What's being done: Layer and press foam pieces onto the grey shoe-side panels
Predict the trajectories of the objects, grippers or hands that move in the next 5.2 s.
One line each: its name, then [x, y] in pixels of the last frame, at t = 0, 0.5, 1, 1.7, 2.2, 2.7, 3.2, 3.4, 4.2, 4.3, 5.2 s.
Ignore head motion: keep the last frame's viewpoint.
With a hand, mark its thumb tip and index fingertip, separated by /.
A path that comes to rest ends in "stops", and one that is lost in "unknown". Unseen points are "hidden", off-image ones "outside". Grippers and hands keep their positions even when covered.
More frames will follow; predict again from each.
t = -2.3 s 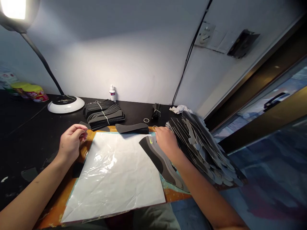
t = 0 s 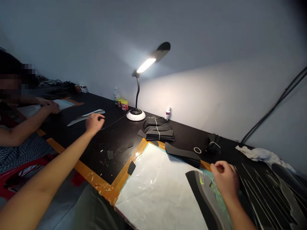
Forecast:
grey wavy shoe-side panel with green logo: [84, 118] [90, 112] [97, 106] [159, 161] [157, 165] [158, 166] [174, 158] [184, 163] [181, 163] [181, 163] [171, 136]
grey shoe-side panel with black foam layer: [207, 203] [207, 203] [207, 203] [207, 203] [207, 203] [207, 203] [207, 203] [207, 203] [207, 203] [207, 203] [223, 225]
right hand: [212, 165]/[215, 167] [209, 162]/[212, 165] [208, 160]/[210, 164] [167, 191]/[167, 173] [173, 189]/[168, 174] [177, 185]/[173, 172] [202, 162]/[197, 166] [199, 164]/[197, 164] [208, 163]/[197, 167] [207, 163]/[198, 167] [195, 174]/[197, 171]

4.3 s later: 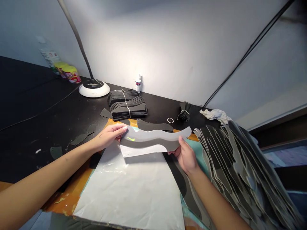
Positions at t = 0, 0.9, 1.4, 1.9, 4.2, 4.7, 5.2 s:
grey wavy shoe-side panel with green logo: [153, 141] [139, 112] [146, 133] [148, 138] [153, 149] [156, 140] [153, 138]
grey shoe-side panel with black foam layer: [185, 183] [189, 184] [195, 185] stops
left hand: [130, 129]/[129, 134] [114, 112]/[115, 114] [125, 122]/[125, 123] [123, 122]/[133, 128] [135, 138]/[133, 135] unknown
right hand: [179, 134]/[170, 139] [168, 146]/[169, 142] [176, 147]/[175, 140] [184, 137]/[180, 131] [187, 149]/[181, 148] [190, 138]/[184, 155] [193, 134]/[187, 150]

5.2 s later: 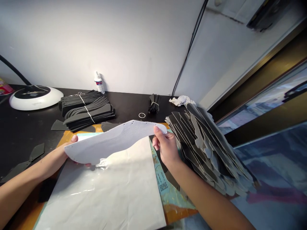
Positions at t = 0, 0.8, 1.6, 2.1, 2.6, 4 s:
grey wavy shoe-side panel with green logo: [115, 141] [115, 134] [111, 135] [113, 136] stops
right hand: [154, 126]/[154, 143] [153, 125]/[150, 130] [149, 125]/[153, 129] stops

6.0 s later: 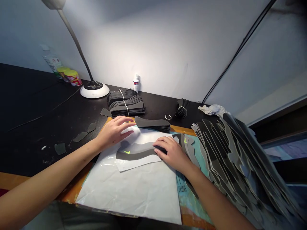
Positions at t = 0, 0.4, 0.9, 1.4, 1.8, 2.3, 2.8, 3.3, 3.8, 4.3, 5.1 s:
black curved foam strip: hidden [153, 122] [153, 122] [140, 153] [139, 157] [135, 156] [134, 157] stops
left hand: [133, 131]/[136, 126] [136, 128]/[140, 128] [138, 126]/[141, 125] [120, 156]/[121, 148] [118, 166]/[124, 154] [127, 157]/[128, 153] [124, 157]/[121, 155] [123, 158]/[122, 155] [121, 156]/[122, 156] stops
right hand: [157, 149]/[153, 147] [154, 150]/[152, 149] [155, 151]/[152, 150] [150, 158]/[156, 136] [146, 162]/[138, 147] [142, 163]/[134, 154] [140, 165]/[136, 153] [140, 167]/[136, 156] stops

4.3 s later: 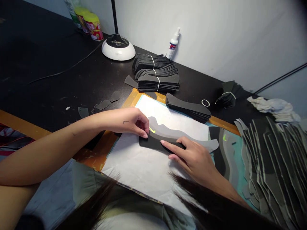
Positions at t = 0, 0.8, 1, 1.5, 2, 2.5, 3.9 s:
left hand: [148, 137]/[146, 137] [149, 136]/[146, 136] [149, 136]/[146, 136] [149, 136]/[146, 136] [146, 131]/[142, 132] [145, 131]/[141, 131] [145, 127]/[141, 127]

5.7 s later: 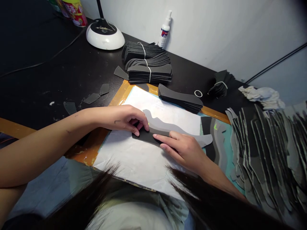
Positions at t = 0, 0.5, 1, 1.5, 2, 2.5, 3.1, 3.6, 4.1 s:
black curved foam strip: [153, 137] [154, 136] [158, 137] [158, 137] [160, 136] [164, 135] [166, 136] [170, 136] [168, 132]
left hand: [140, 135]/[147, 133] [140, 141]/[146, 136] [142, 139]/[152, 138] [141, 138]/[151, 140] [137, 149]/[164, 142] [140, 170]/[166, 140] [144, 170]/[169, 141] [165, 140]/[164, 141] [164, 140]/[175, 140]
right hand: [163, 144]/[154, 136] [162, 143]/[154, 136] [168, 136]/[161, 135] [168, 136]/[161, 134] [168, 136]/[160, 135] [172, 132]/[170, 132] [172, 132]/[170, 135] [177, 133]/[171, 135] [176, 134]/[171, 137]

